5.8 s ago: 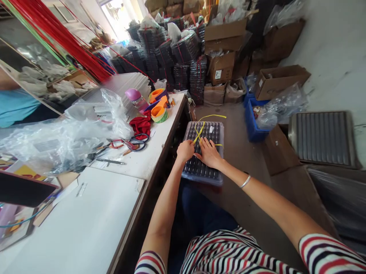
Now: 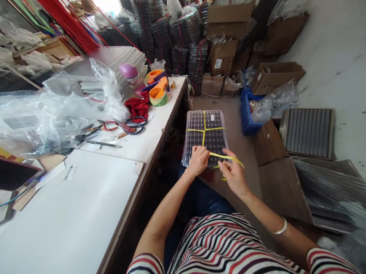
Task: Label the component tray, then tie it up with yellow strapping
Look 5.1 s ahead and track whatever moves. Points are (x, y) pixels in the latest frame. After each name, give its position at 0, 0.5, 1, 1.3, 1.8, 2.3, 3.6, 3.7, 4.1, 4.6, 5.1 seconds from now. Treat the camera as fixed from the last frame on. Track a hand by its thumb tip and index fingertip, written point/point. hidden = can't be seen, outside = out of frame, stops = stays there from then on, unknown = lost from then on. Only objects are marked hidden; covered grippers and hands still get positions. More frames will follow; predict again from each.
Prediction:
yellow strapping: (213, 154) (206, 173) (209, 167) (216, 161) (210, 168) (206, 173) (217, 131) (217, 131) (211, 130) (200, 107) (205, 132)
left hand: (209, 154)/(210, 157) (209, 140)/(217, 136) (227, 134)/(222, 128) (196, 134)/(191, 128) (198, 135)/(192, 129) (206, 144)/(203, 137) (211, 127)/(212, 129) (211, 129)/(212, 131) (208, 123)/(208, 129) (205, 115)/(206, 123) (200, 127)/(202, 130)

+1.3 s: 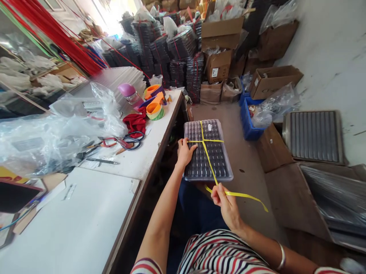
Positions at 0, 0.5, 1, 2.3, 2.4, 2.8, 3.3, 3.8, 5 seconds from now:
yellow strapping: (214, 175) (208, 183) (204, 189) (215, 142) (214, 143) (208, 142) (193, 123) (200, 146) (210, 165)
left hand: (194, 145)/(188, 139) (196, 146)/(190, 140) (204, 156)/(201, 148) (208, 138)/(210, 139) (208, 140)/(210, 141) (205, 134)/(206, 140) (198, 130)/(200, 138) (196, 139)/(199, 142) (210, 167)/(213, 172)
right hand: (219, 186)/(213, 198) (208, 193)/(207, 208) (196, 201)/(201, 213) (211, 219)/(204, 222) (208, 221)/(201, 223) (203, 224)/(197, 228) (205, 219)/(196, 216) (199, 212)/(189, 206) (211, 158)/(204, 157)

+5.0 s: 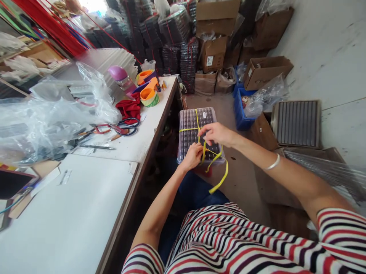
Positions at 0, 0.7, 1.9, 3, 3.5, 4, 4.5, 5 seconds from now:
yellow strapping: (205, 148) (204, 147) (197, 154) (199, 153) (200, 150) (200, 150) (202, 155) (201, 149)
left hand: (204, 150)/(207, 154) (205, 152)/(202, 160) (200, 158)/(201, 161) (197, 147)/(199, 152) (198, 145)/(198, 151) (200, 151)/(202, 152) (202, 153)/(205, 153) (198, 155)/(204, 151)
right hand: (206, 140)/(199, 139) (236, 135)/(233, 135) (196, 160)/(199, 162) (204, 171)/(205, 173) (210, 176)/(210, 179) (202, 168)/(202, 171) (203, 162)/(198, 161) (204, 152)/(203, 155)

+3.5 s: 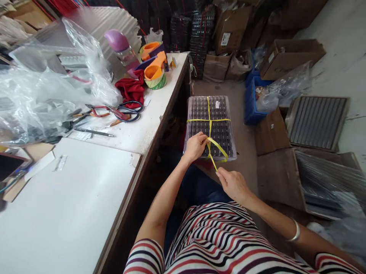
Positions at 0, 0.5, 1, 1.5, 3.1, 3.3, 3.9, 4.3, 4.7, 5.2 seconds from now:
yellow strapping: (209, 145) (209, 144) (212, 151) (212, 144) (208, 151) (209, 154) (209, 156) (209, 154) (208, 153) (211, 149)
left hand: (208, 139)/(207, 145) (210, 145)/(212, 147) (212, 148)/(215, 148) (207, 150)/(215, 146) (202, 143)/(200, 146) (203, 156)/(205, 162) (212, 150)/(213, 151) (202, 159)/(200, 157) (208, 155)/(202, 162) (209, 159)/(212, 150)
right hand: (218, 174)/(217, 176) (209, 163)/(208, 166) (213, 159)/(207, 157) (214, 147)/(213, 150) (212, 164)/(210, 160) (210, 174)/(206, 176) (210, 183)/(212, 190) (211, 172)/(209, 172) (210, 154)/(210, 159) (222, 161)/(221, 162)

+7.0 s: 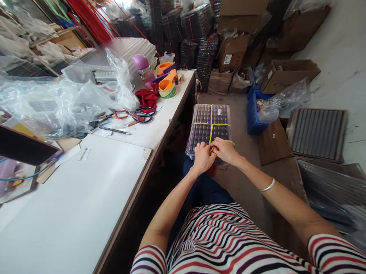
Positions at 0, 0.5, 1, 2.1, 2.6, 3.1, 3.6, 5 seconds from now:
yellow strapping: (211, 147) (209, 148) (209, 149) (209, 152) (209, 152) (211, 147) (212, 145) (208, 154)
dark-handled scissors: (141, 115) (141, 115) (141, 115) (131, 116) (187, 108) (248, 168) (240, 155) (145, 124)
left hand: (211, 153)/(211, 155) (210, 163)/(211, 166) (208, 158)/(209, 168) (183, 192)/(188, 194) (189, 175)/(192, 178) (217, 128)/(218, 134) (229, 127)/(229, 129) (199, 193)/(201, 197)
right hand: (215, 148)/(210, 151) (212, 143)/(208, 144) (212, 142)/(211, 143) (141, 120)/(134, 116) (193, 115)/(184, 100) (246, 162)/(236, 161) (235, 162)/(234, 150) (217, 189)/(204, 174)

